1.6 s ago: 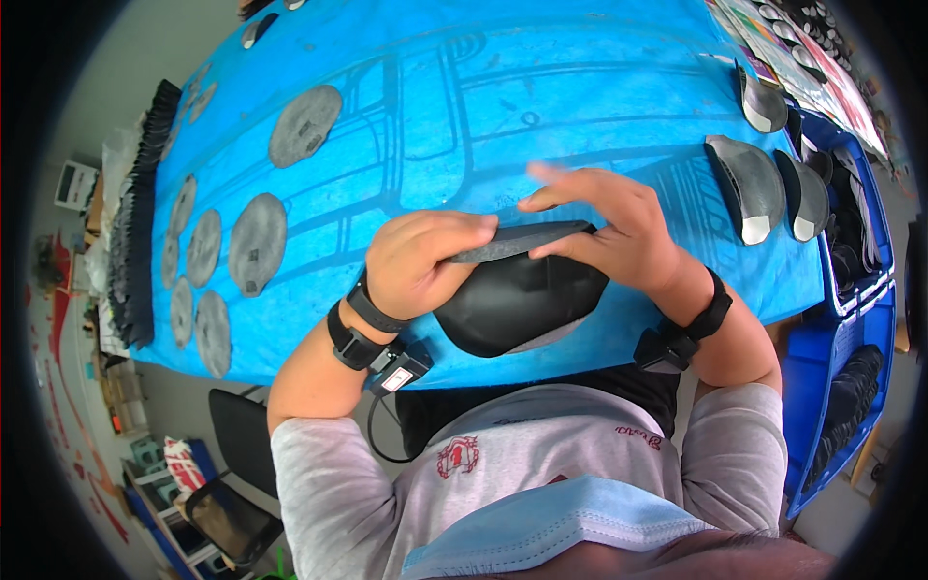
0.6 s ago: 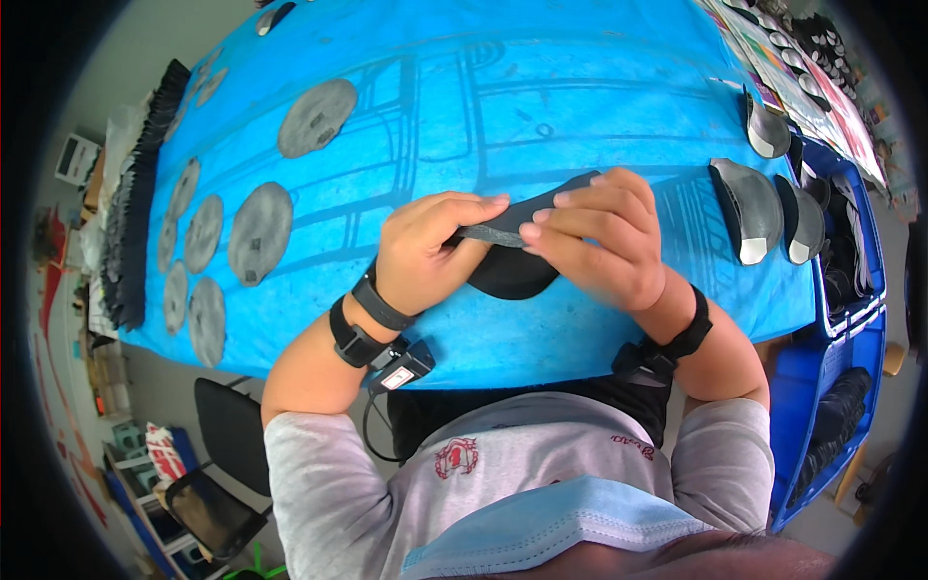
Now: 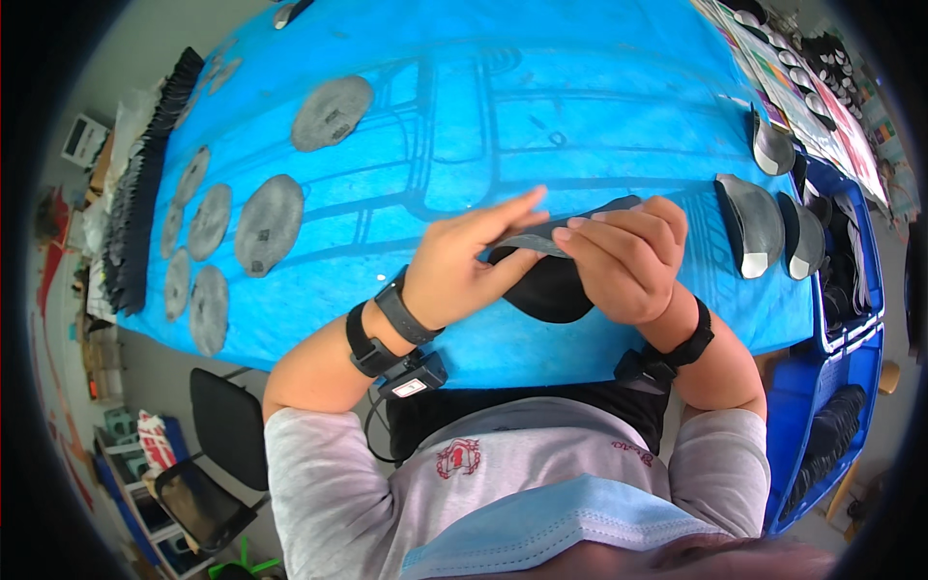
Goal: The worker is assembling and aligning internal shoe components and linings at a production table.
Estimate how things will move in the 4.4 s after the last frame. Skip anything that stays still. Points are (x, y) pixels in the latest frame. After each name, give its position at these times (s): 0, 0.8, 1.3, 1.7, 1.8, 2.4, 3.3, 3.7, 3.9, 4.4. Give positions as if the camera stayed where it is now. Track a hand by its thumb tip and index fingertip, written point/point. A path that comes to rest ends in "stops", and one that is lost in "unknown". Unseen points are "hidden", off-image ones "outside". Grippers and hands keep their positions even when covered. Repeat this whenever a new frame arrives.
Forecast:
black and gray layered shoe heel assembly: (554, 261) (505, 249) (450, 210) (457, 194) (456, 201) (499, 179) (489, 217) (530, 240) (538, 243) (540, 234)
left hand: (518, 246)/(539, 212) (483, 225)/(492, 191) (433, 190)/(437, 160) (448, 186)/(453, 160) (444, 186)/(449, 162) (478, 198)/(487, 158) (446, 207)/(469, 175) (467, 216)/(498, 190) (471, 217)/(497, 195) (493, 225)/(517, 206)
right hand: (578, 250)/(570, 230) (536, 235)/(529, 227) (493, 209)/(496, 208) (490, 197)/(502, 208) (496, 201)/(501, 214) (502, 209)/(508, 221) (540, 233)/(547, 234) (581, 239)/(584, 243) (584, 238)/(588, 239) (595, 213)/(598, 212)

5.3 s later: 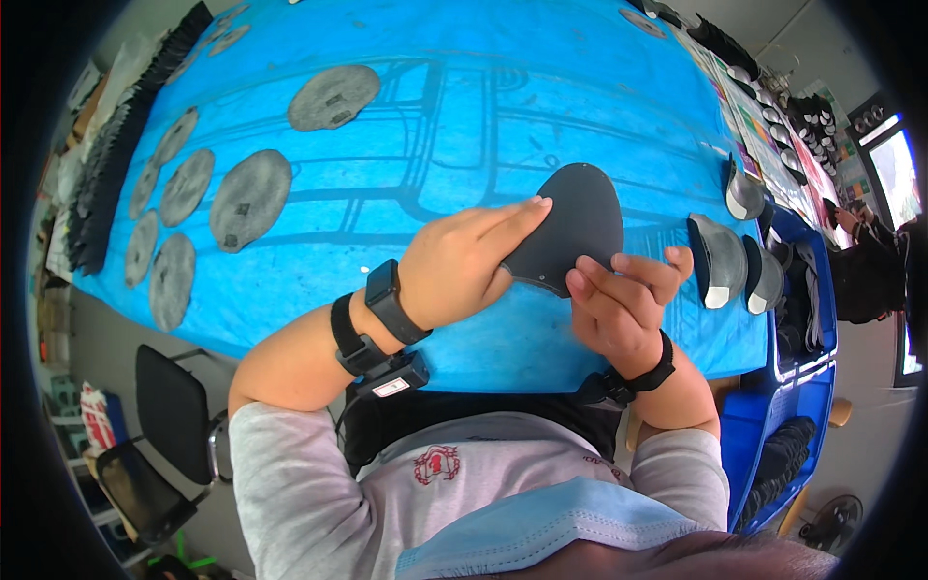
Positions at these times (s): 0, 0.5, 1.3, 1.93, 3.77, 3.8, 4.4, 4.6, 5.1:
black and gray layered shoe heel assembly: (570, 229) (544, 221) (551, 217) (722, 269) (760, 452) (759, 454) (757, 453) (762, 453) (755, 459)
left hand: (501, 252)/(549, 210) (491, 234)/(534, 188) (518, 215)/(508, 201) (481, 190)/(490, 155) (473, 195)/(470, 154) (474, 195)/(471, 154) (468, 200)/(465, 156) stops
right hand: (569, 276)/(571, 284) (562, 266)/(570, 270) (599, 245)/(549, 178) (731, 264)/(712, 213) (755, 456)/(784, 459) (756, 457)/(786, 452) (747, 461)/(784, 454) (754, 459)/(793, 453) (746, 462)/(741, 464)

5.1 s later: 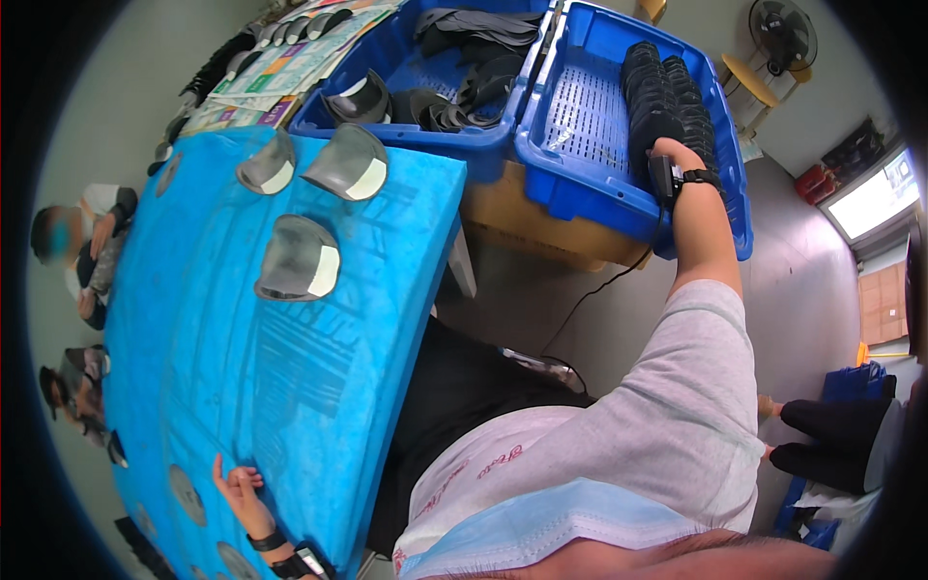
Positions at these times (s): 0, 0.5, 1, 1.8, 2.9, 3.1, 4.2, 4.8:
black and gray layered shoe heel assembly: (655, 135) (651, 127) (648, 130) (650, 160) stops
curved gray heel counter with white patch: (299, 258) (299, 258) (299, 258) (299, 258) (196, 466) (213, 493) (242, 501) (243, 504)
left hand: (239, 469)/(218, 453) (242, 471)/(223, 454) (240, 471)/(221, 454) (253, 464)/(240, 446) (202, 500)/(207, 463) (200, 514)/(196, 474) (215, 501)/(204, 465) (218, 503)/(207, 465)
right hand: (653, 152)/(654, 158) (634, 139)/(640, 140) (655, 109)/(662, 105) (564, 82)/(554, 74) (195, 420)/(183, 413) (207, 460)/(199, 459) (217, 461)/(215, 485) (218, 457)/(219, 484)

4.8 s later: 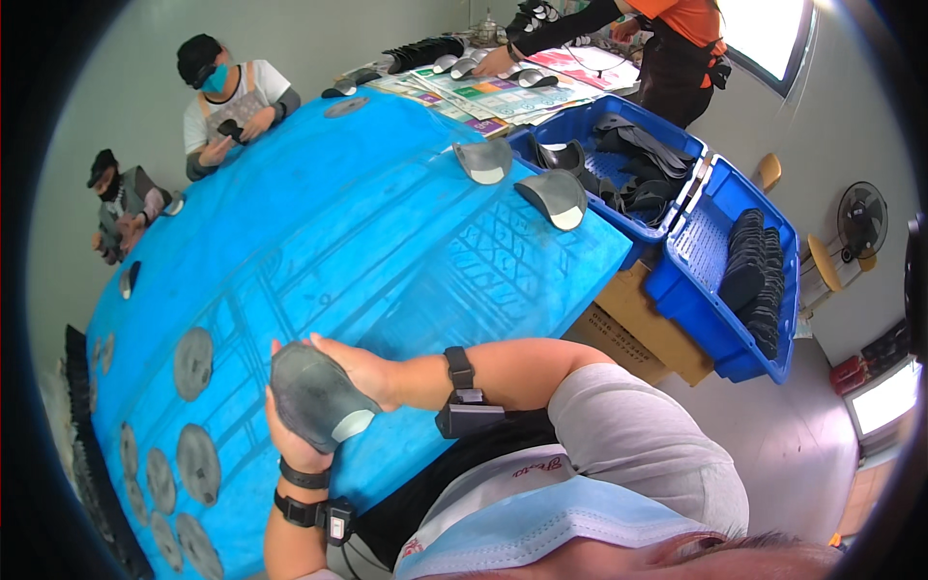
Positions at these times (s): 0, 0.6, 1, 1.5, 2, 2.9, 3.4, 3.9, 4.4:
oval gray lining with black reverse: (199, 464) (199, 464) (199, 464) (199, 464) (191, 475) (216, 436) (205, 419) (174, 415) (246, 398)
left hand: (268, 380)/(283, 341) (268, 383)/(295, 352) (248, 374)/(267, 347) (195, 406)/(169, 396) (204, 412)/(185, 407) (211, 415)/(191, 402) (210, 413)/(188, 403) (180, 402)/(163, 403) (200, 429)/(221, 370)
right hand: (310, 341)/(282, 366) (317, 338)/(291, 369) (333, 305)/(313, 325) (344, 263)/(333, 266) (358, 247)/(347, 253) (353, 255)/(341, 263) (350, 258)/(340, 260) (350, 264)/(337, 266) (313, 386)/(285, 331)

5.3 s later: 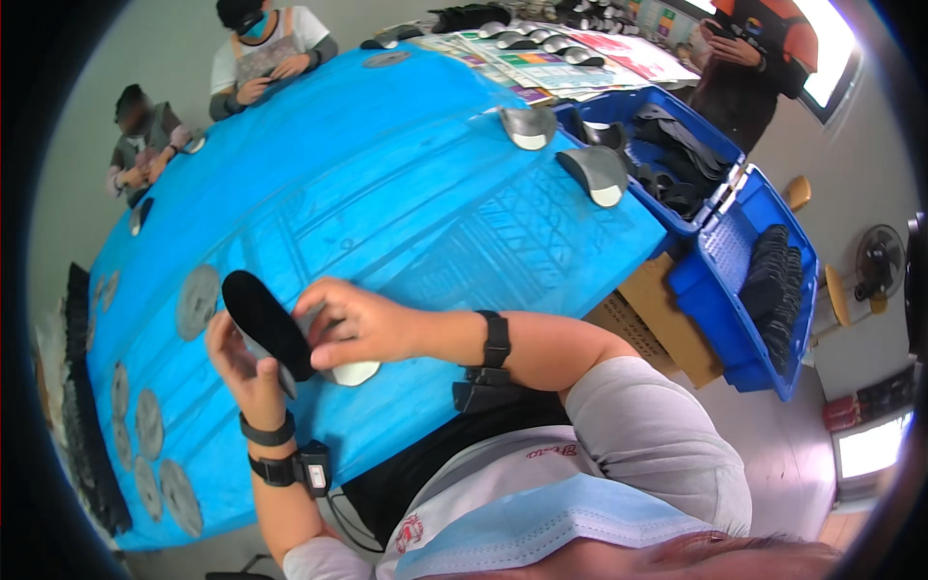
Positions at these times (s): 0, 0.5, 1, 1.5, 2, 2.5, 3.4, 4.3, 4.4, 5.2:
oval gray lining with black reverse: (267, 328) (286, 327) (268, 293) (266, 303) (297, 303) (299, 298) (291, 295) (282, 288) (282, 291) (222, 287)
left hand: (254, 372)/(226, 309) (327, 369)/(288, 368) (280, 344)/(261, 328) (255, 335)/(249, 326) (272, 330)/(257, 301) (283, 342)/(258, 324) (252, 354)/(248, 316) (248, 324)/(239, 303) (243, 325)/(233, 306) (202, 324)/(196, 315)
right hand: (321, 364)/(299, 314) (330, 394)/(313, 344) (327, 363)/(288, 330) (335, 309)/(308, 278) (328, 304)/(319, 267) (326, 285)/(323, 257) (319, 274)/(325, 252) (313, 280)/(314, 256) (311, 286)/(312, 258) (317, 280)/(325, 217)

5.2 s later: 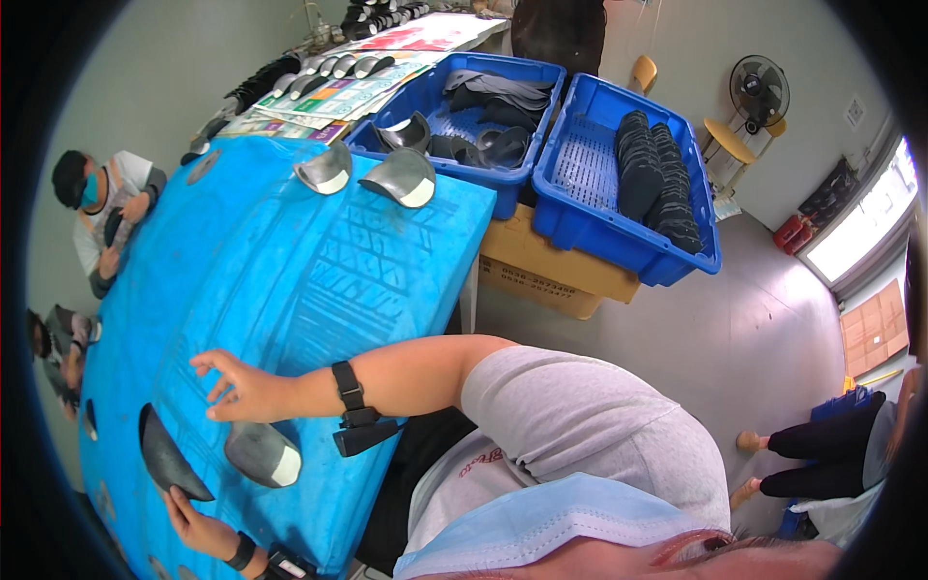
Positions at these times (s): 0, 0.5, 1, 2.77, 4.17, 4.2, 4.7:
oval gray lining with black reverse: (168, 455) (178, 450) (178, 450) (184, 446) stops
right hand: (216, 417)/(196, 361) (218, 414)/(201, 374) (221, 406)/(203, 374) (221, 405)/(204, 377) (222, 406)/(206, 383) (221, 405)/(207, 383) (220, 408)/(211, 396)

